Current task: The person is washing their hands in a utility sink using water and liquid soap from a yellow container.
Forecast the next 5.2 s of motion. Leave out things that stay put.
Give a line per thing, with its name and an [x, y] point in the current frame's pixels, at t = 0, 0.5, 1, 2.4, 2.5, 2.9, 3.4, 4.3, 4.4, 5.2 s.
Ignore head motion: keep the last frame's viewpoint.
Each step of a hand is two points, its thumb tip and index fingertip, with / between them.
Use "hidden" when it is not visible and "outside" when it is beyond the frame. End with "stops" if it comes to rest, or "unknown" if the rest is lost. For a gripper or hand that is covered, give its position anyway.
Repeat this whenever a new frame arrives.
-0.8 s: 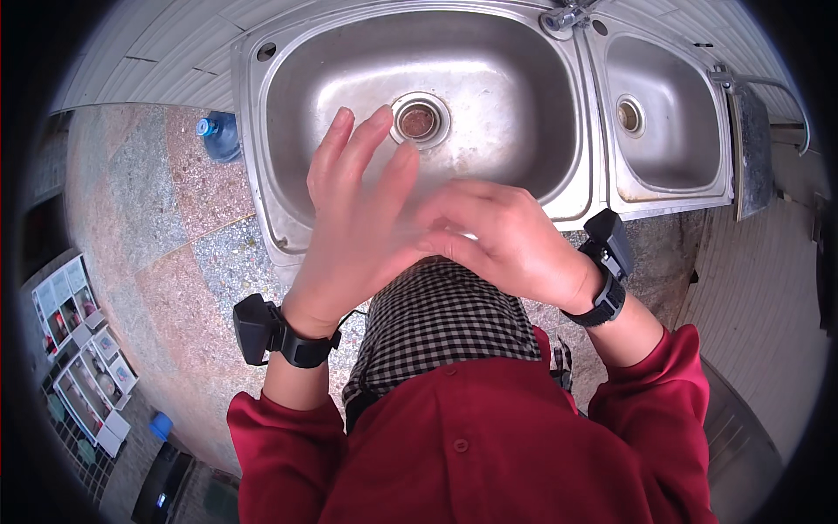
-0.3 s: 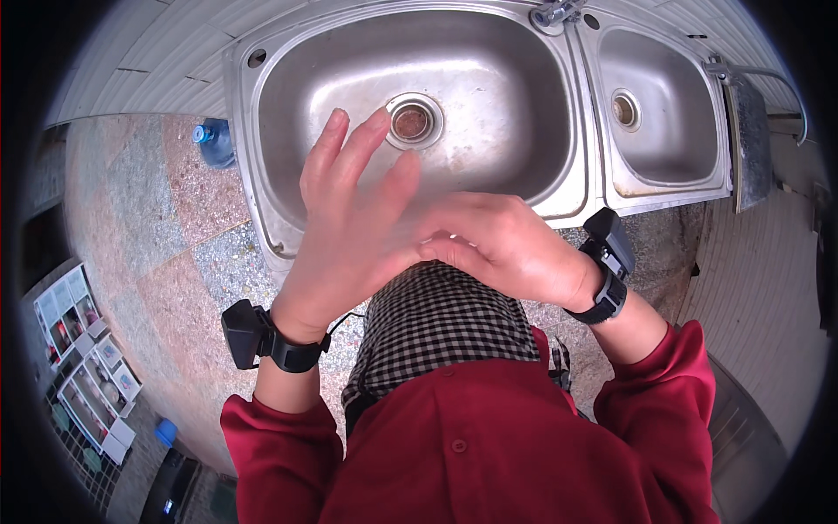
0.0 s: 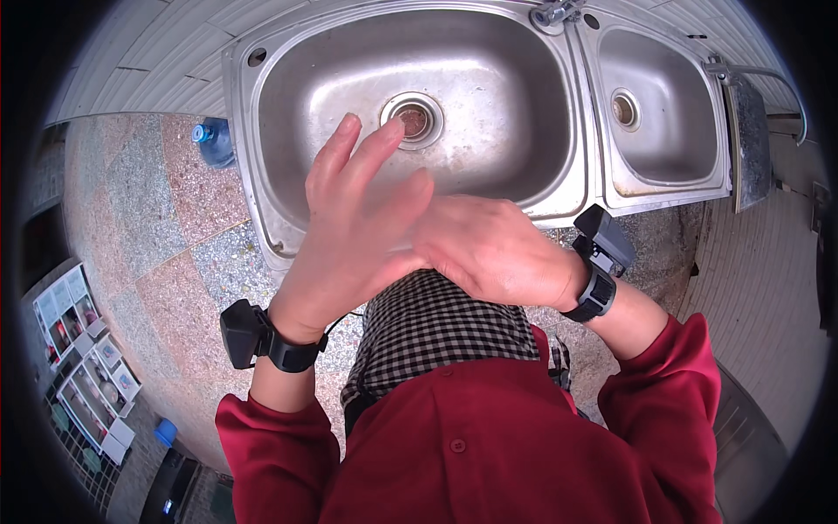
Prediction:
left hand: [432, 259]/[428, 186] [435, 262]/[419, 148] [426, 239]/[367, 110] [432, 218]/[454, 164] [435, 222]/[453, 172] [369, 181]/[415, 188] [382, 184]/[421, 178] [372, 202]/[349, 155] [374, 204]/[343, 156] [369, 203]/[339, 158]
right hand: [425, 256]/[430, 246] [428, 239]/[434, 230] [440, 200]/[450, 195] [490, 151]/[496, 139] [505, 146]/[510, 136] [440, 202]/[431, 178] [429, 199]/[427, 184] [422, 209]/[419, 197] [424, 213]/[421, 200] [424, 194]/[421, 175]

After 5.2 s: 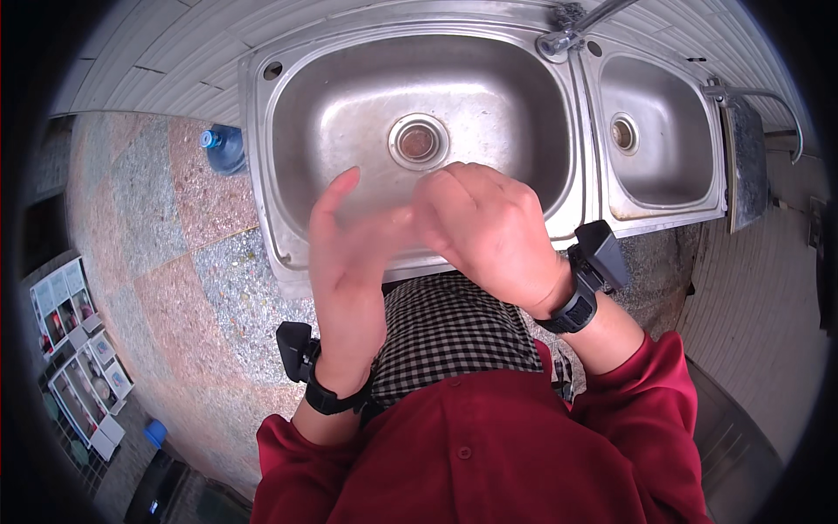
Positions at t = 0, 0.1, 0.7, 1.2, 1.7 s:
left hand: [381, 223]/[353, 177] [352, 214]/[358, 175] [324, 210]/[343, 168] [396, 233]/[324, 164] [375, 232]/[324, 164]
right hand: [432, 216]/[430, 199] [446, 185]/[456, 172] [437, 206]/[437, 193] [447, 204]/[460, 197] [428, 230]/[441, 228]

